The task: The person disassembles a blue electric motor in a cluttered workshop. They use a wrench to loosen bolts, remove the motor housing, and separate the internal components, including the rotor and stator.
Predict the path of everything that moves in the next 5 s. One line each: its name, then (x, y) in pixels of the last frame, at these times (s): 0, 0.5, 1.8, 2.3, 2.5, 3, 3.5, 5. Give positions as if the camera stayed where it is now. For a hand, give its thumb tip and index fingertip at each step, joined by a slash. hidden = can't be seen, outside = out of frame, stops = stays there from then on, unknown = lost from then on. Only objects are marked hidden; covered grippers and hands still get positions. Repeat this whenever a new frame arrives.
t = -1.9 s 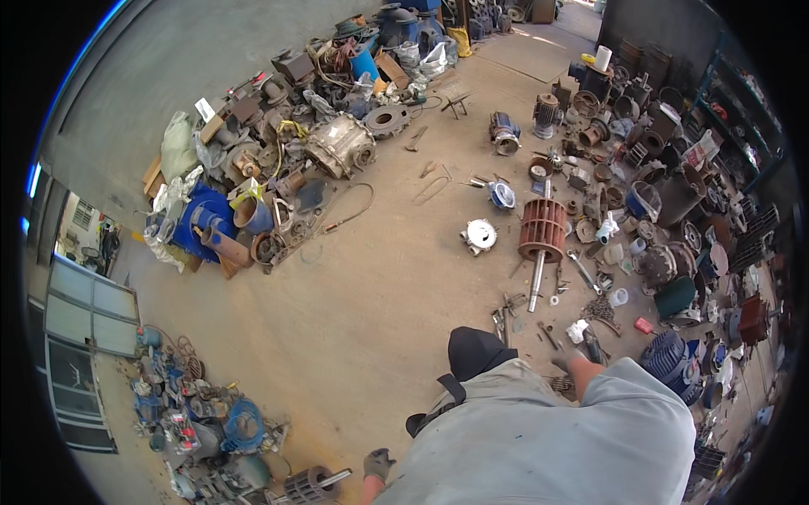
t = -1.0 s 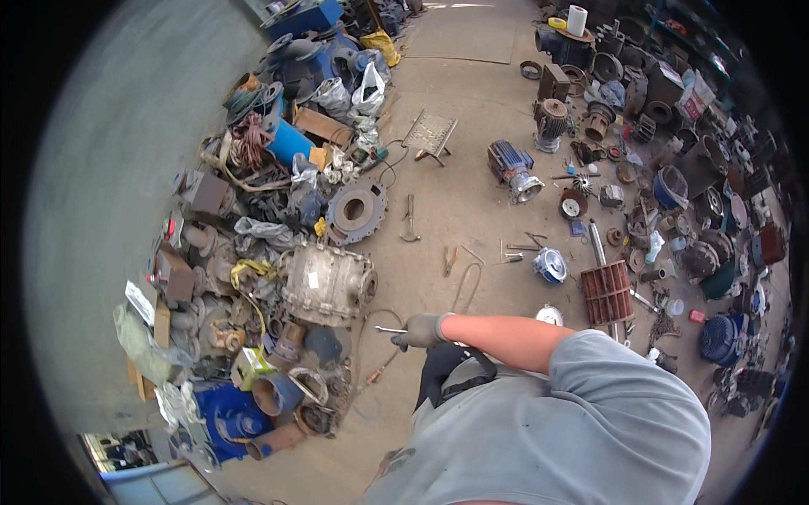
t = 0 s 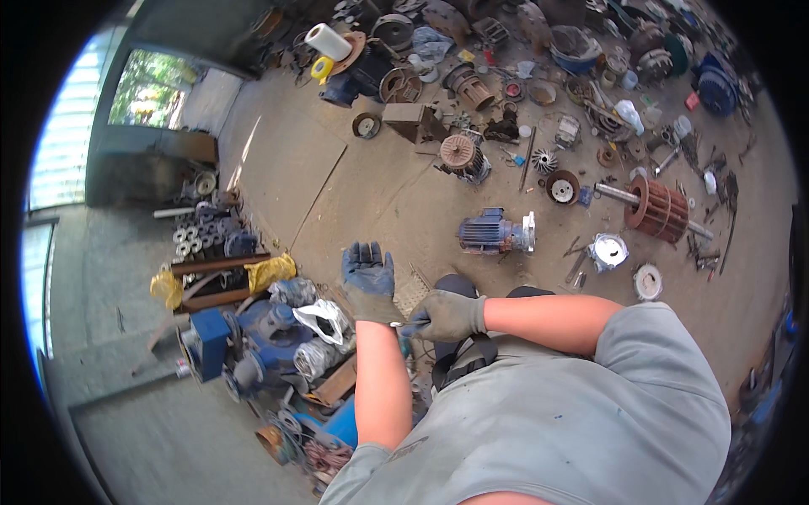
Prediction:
small steel wrench: (407, 324) (522, 253) (523, 269) (556, 250) (554, 241) (544, 270) (507, 268) (505, 266)
left hand: (351, 255)/(356, 247) (462, 201)/(468, 203) (493, 218)/(491, 200) (494, 234)/(486, 213) (494, 235)/(486, 218) (492, 243)/(492, 225) stops
right hand: (408, 336)/(426, 333) (510, 252)/(498, 256) (515, 267)/(514, 261) (547, 249)/(547, 249) (548, 238)/(548, 239) (536, 267)/(538, 270) (507, 267)/(513, 267) (504, 271)/(506, 272)

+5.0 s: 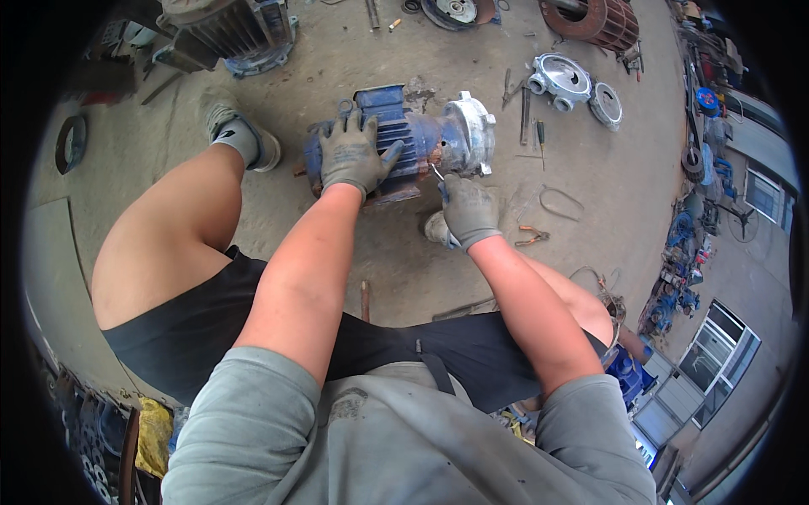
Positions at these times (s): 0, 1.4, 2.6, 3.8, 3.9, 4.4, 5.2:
right hand: (446, 188)/(448, 187) (429, 196)/(429, 196) (442, 193)/(440, 193) (426, 196)/(431, 193) (426, 192)/(431, 189) (441, 193)/(441, 191) (444, 177)/(449, 188)

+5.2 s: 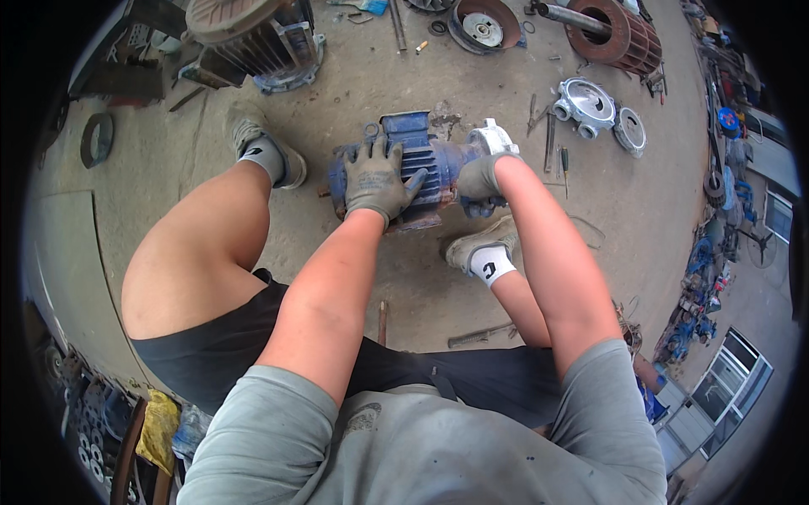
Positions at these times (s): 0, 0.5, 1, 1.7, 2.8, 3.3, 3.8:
small steel wrench: (466, 211) (468, 214) (459, 195) (462, 207) (452, 205) (453, 214) (459, 202)
right hand: (466, 205)/(471, 216) (456, 222)/(456, 218) (467, 204)/(467, 213) (461, 216)/(458, 222) (455, 218)/(453, 212) (439, 219)/(440, 215) (471, 224)/(468, 233)

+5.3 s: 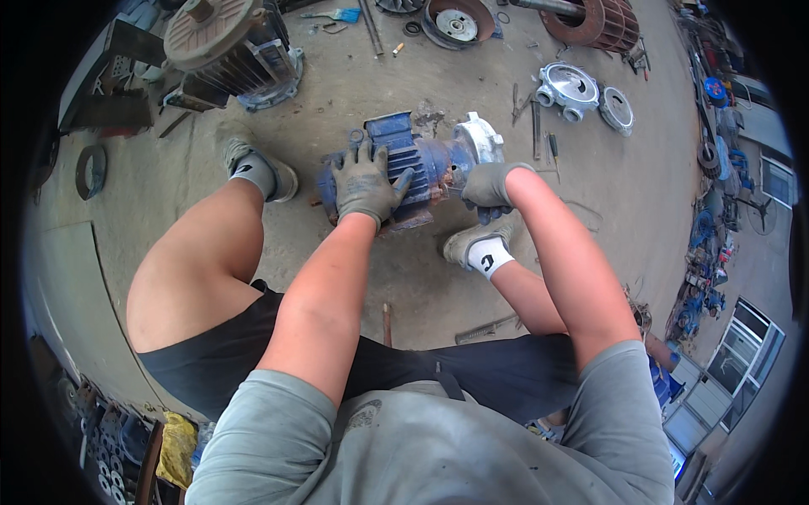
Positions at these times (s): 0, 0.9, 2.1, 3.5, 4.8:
small steel wrench: (458, 191) (442, 208) (506, 179) (453, 221) (452, 189)
left hand: (406, 175)/(379, 145) (401, 174)/(376, 145) (179, 140)/(178, 77) (458, 460)/(514, 406) (479, 453)/(550, 374)
right hand: (469, 199)/(475, 215) (442, 221)/(440, 219) (514, 169)/(485, 167) (446, 229)/(448, 221) (458, 175)/(455, 170)

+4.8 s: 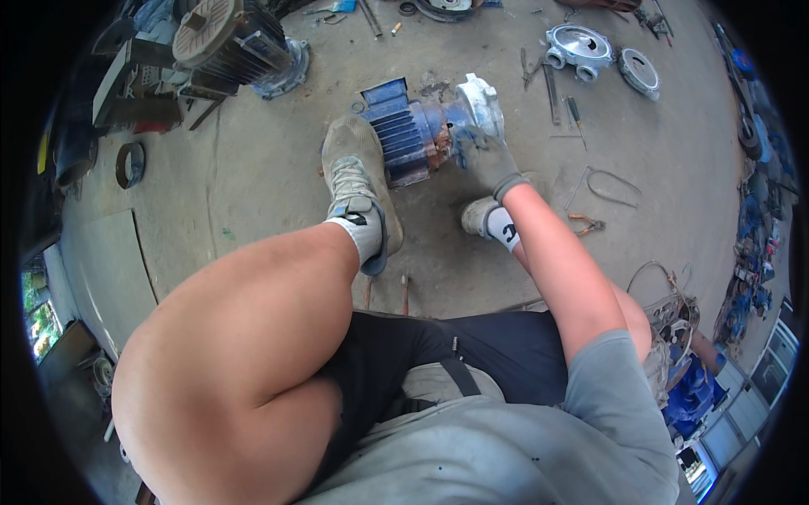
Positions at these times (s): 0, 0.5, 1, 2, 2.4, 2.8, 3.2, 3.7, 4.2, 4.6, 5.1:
small steel wrench: (458, 151) (449, 138) (439, 124) (440, 157) (432, 151) (424, 151) (421, 151) (429, 147) (437, 144) (443, 141) (444, 141)
left hand: (335, 378)/(434, 271) (317, 363)/(392, 257) (296, 366)/(375, 269) (301, 379)/(402, 272) (312, 355)/(403, 256) (318, 350)/(409, 251) (341, 291)/(430, 192) (335, 274)/(412, 171) (317, 330)/(386, 221) (289, 410)/(358, 307) (282, 396)/(345, 312)
right hand: (459, 135)/(461, 133) (422, 110)/(442, 107) (426, 122)/(437, 122) (449, 162)/(439, 147) (439, 159)/(439, 148) (436, 150)/(433, 147) (427, 145)/(426, 147) (431, 145)/(428, 144) (429, 146)/(428, 147) (436, 144)/(450, 155) (430, 143)/(433, 157)

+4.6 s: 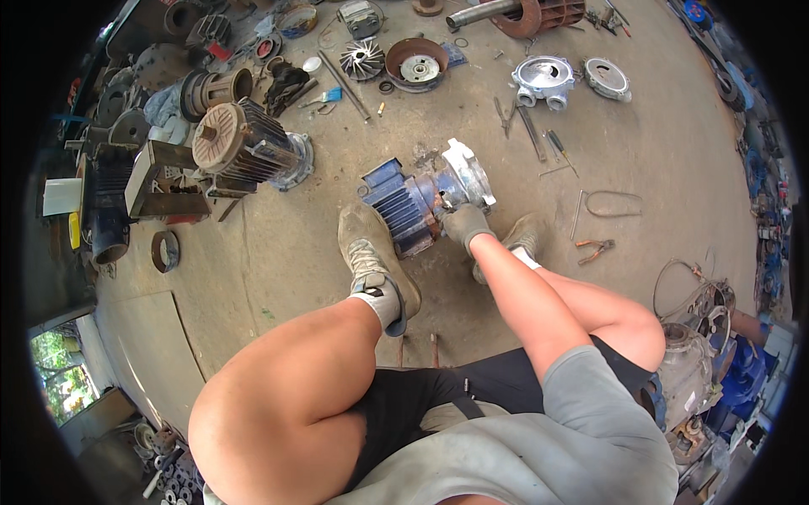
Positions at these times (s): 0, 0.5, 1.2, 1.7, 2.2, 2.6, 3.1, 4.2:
small steel wrench: (442, 206) (444, 205) (441, 165) (430, 173) (455, 239) (450, 243) (433, 251) (450, 240)
left hand: (317, 420)/(356, 347) (313, 410)/(348, 350) (316, 396)/(344, 341) (351, 376)/(411, 289) (321, 400)/(351, 355) (335, 404)/(375, 353) (341, 398)/(375, 356) (345, 388)/(378, 343)
right hand: (436, 210)/(452, 217) (432, 210)/(438, 222) (425, 161)/(438, 167) (418, 169)/(426, 188) (455, 260)/(450, 241) (445, 282)/(441, 243) (428, 261)/(434, 256) (440, 252)/(447, 243)

